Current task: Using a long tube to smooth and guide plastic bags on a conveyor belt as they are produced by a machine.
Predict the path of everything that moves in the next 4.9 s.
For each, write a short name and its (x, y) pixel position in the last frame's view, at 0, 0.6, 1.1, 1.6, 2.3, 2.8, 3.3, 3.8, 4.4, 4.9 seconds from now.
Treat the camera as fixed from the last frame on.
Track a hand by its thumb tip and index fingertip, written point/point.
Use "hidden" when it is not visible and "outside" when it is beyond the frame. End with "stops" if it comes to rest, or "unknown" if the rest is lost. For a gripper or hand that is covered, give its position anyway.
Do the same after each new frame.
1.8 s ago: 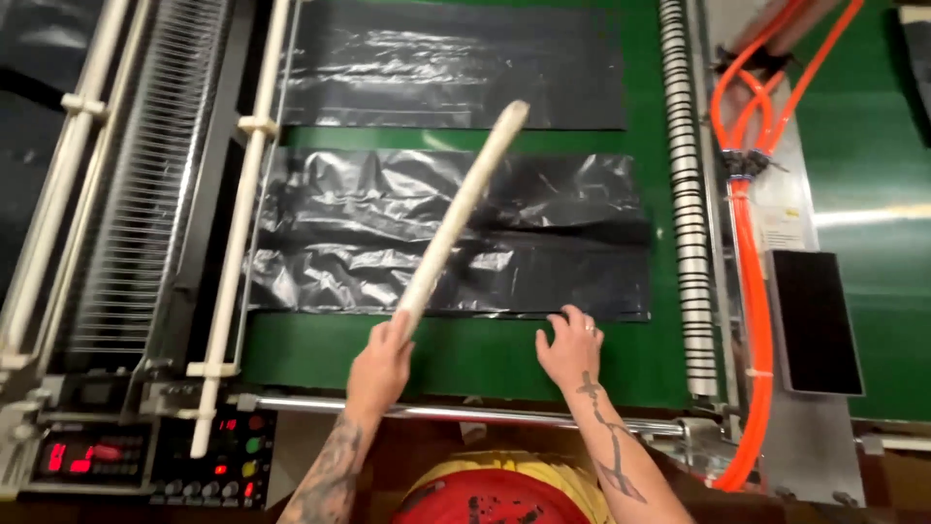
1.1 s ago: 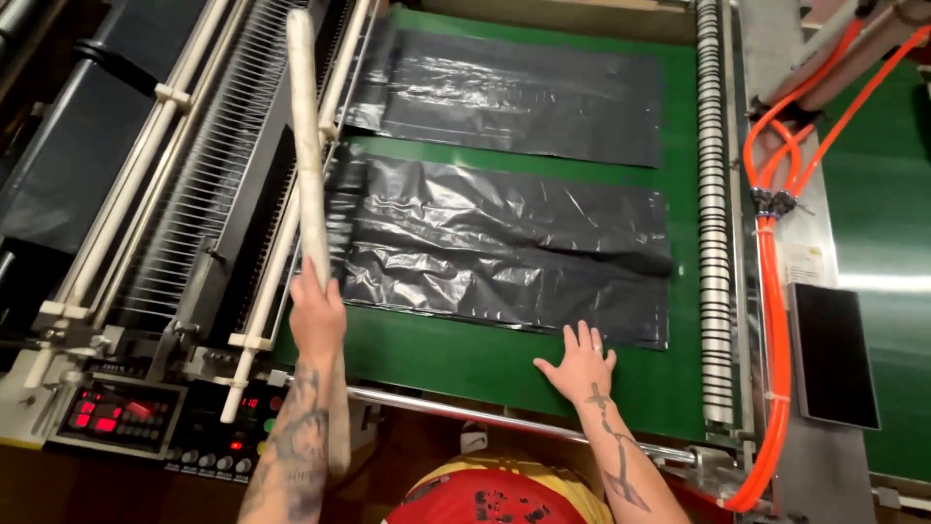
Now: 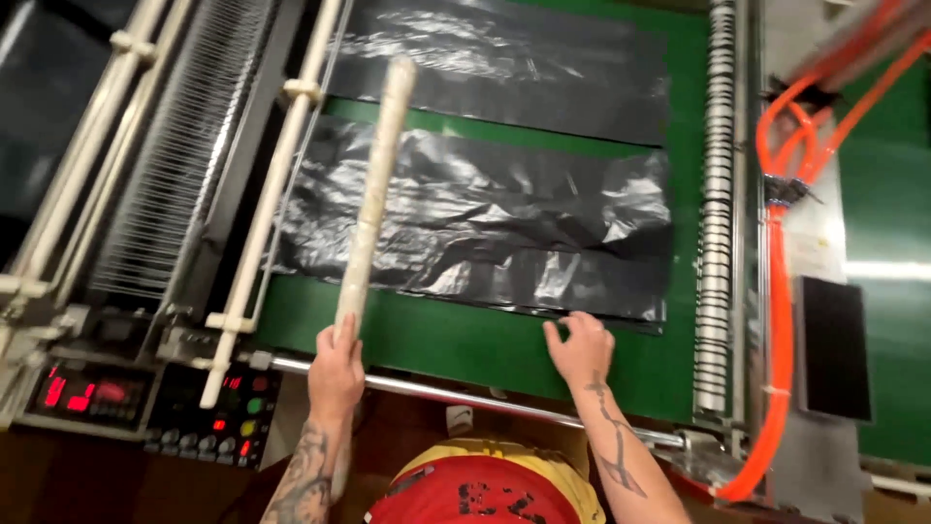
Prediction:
long bent white tube: (358, 269) (315, 188) (549, 245) (406, 269) (311, 188) (572, 243) (387, 239) (267, 186) (574, 211) (477, 278)
left hand: (356, 345)/(351, 314) (329, 226)/(304, 195) (555, 244)/(551, 219) (392, 336)/(383, 301) (325, 226)/(301, 197) (579, 238)/(570, 217) (374, 298)/(364, 261) (282, 224)/(254, 190) (581, 229)/(568, 199) (447, 321)/(461, 283)

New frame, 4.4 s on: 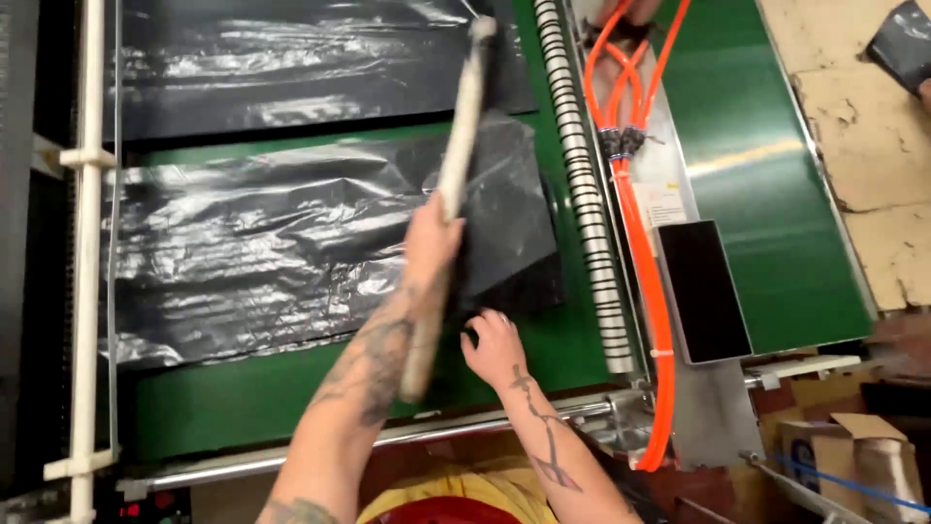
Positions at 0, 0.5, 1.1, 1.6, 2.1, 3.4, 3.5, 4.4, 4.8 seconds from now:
long bent white tube: (448, 204) (361, 311) (75, 298) (401, 238) (378, 313) (453, 244) (445, 246) (110, 339) (253, 235)
left hand: (460, 221)/(439, 194) (344, 366)/(345, 323) (117, 338)/(73, 315) (413, 211)/(392, 190) (365, 364)/(358, 327) (469, 245)/(457, 224) (461, 248)/(448, 226) (155, 380)/(107, 362) (270, 243)/(239, 223)
right hand: (464, 336)/(469, 327) (460, 336)/(468, 313) (461, 338)/(471, 311) (463, 340)/(467, 333) (450, 336)/(465, 306) (440, 354)/(455, 342) (446, 346)/(463, 339) (454, 336)/(469, 310) (455, 335)/(467, 329)

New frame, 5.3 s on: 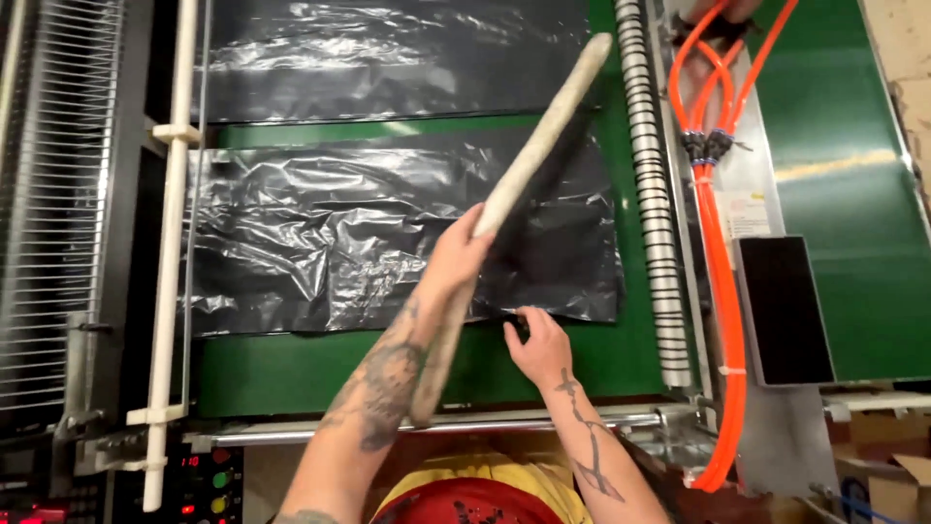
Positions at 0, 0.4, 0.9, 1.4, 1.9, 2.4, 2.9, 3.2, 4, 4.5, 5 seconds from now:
long bent white tube: (487, 226) (323, 307) (209, 291) (288, 306) (303, 312) (300, 304) (294, 326) (213, 263) (460, 251) (330, 323) (322, 330)
left hand: (491, 231)/(482, 201) (328, 365)/(309, 334) (249, 335)/(207, 317) (295, 367)/(274, 337) (316, 407)/(294, 389) (314, 404)/(291, 385) (301, 392)/(278, 365) (244, 301)/(198, 278) (459, 261)/(451, 232) (353, 383)/(327, 361) (342, 382)/(316, 360)
right hand: (508, 327)/(516, 316) (515, 320)/(524, 303) (499, 331)/(511, 303) (513, 400)/(537, 414) (516, 401)/(550, 419) (516, 393)/(549, 415) (509, 401)/(538, 424) (512, 402)/(543, 420) (498, 404)/(518, 416) (485, 310)/(506, 283) (483, 318)/(497, 300)

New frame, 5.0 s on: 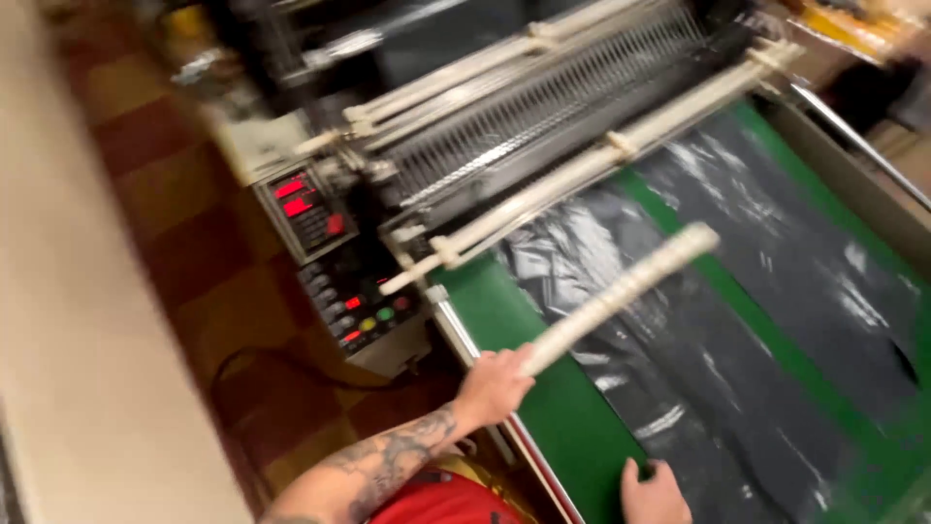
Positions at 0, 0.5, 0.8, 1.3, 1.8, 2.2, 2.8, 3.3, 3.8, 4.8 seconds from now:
long bent white tube: (560, 338) (613, 224) (714, 333) (735, 369) (763, 352) (622, 206) (582, 178) (548, 155) (586, 191) (645, 285)
left hand: (530, 378)/(530, 345) (610, 239)/(602, 209) (718, 344)/(723, 322) (739, 386)/(756, 355) (763, 364)/(791, 345) (613, 232)/(609, 206) unknown
right hand: (632, 462)/(648, 464) (606, 470)/(624, 468) (601, 475)/(619, 474) (599, 480)/(616, 477) (601, 473)/(622, 472) (619, 478)/(642, 478) unknown

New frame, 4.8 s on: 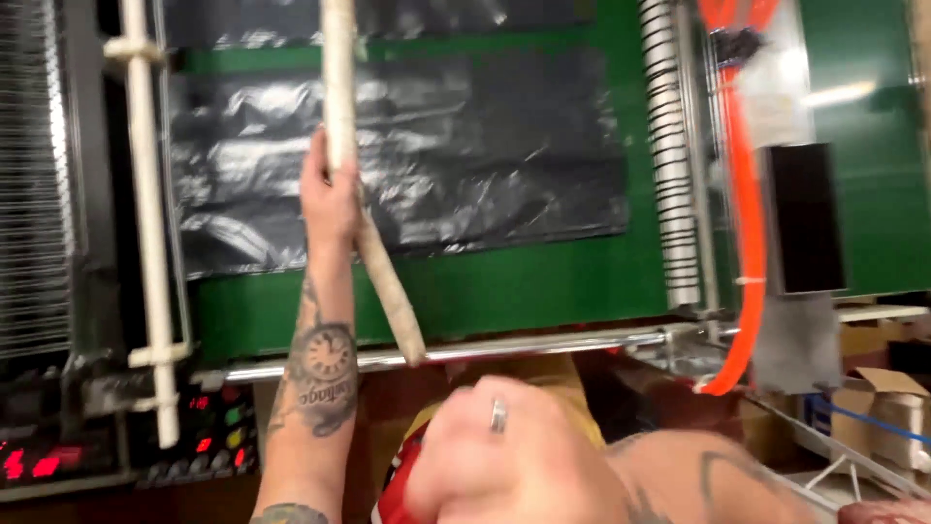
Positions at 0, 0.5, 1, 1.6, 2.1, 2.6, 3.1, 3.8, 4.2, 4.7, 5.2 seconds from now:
long bent white tube: (342, 153) (163, 191) (450, 132) (463, 197) (258, 138) (427, 120) (539, 152) (314, 114) (359, 114) (536, 92) (282, 125)
left hand: (348, 155)/(325, 124) (184, 199)/(128, 174) (455, 139)/(428, 108) (461, 208)/(444, 172) (326, 307)/(300, 279) (358, 250)/(330, 222) (407, 257)/(386, 227) (341, 330)/(315, 309) (337, 324)/(313, 310) (336, 328)/(319, 318) (329, 333)/(315, 324)

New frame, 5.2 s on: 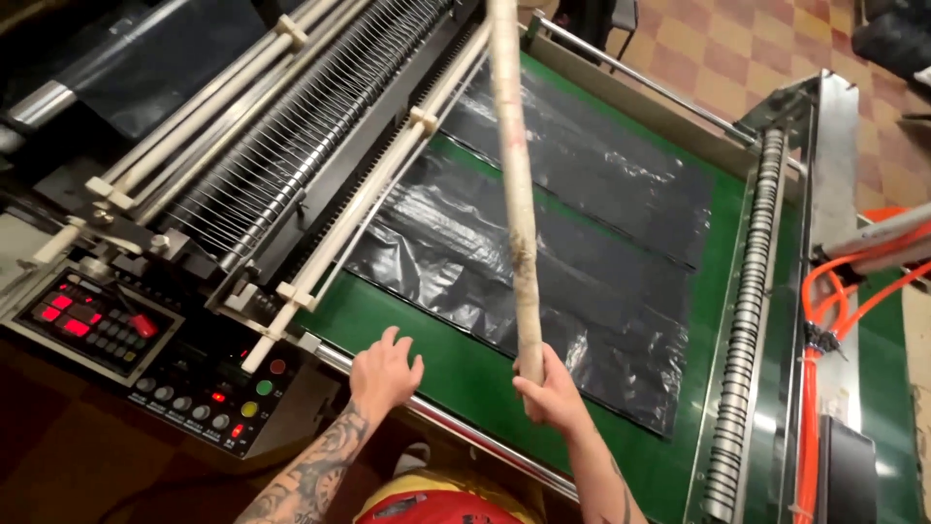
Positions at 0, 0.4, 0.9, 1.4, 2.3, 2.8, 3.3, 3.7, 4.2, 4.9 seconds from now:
long bent white tube: (519, 204) (457, 204) (648, 280) (613, 234) (528, 215) (673, 306) (545, 222) (477, 218) (627, 292) (506, 246)
left hand: (418, 357)/(405, 344) (418, 355)/(405, 348) (418, 352)/(408, 344) (418, 353)/(407, 357) (413, 358)/(400, 357) (414, 357)/(400, 352) (413, 359)/(399, 355) (413, 358)/(399, 355) (409, 351)/(397, 346) (522, 307)/(499, 249)
right hand: (514, 379)/(518, 363) (485, 375)/(486, 349) (593, 371)/(601, 371) (550, 384)/(558, 359) (504, 349)/(516, 338) (610, 389)/(615, 386) (498, 379)/(513, 359) (470, 378)/(480, 350) (561, 376)/(576, 377) unknown

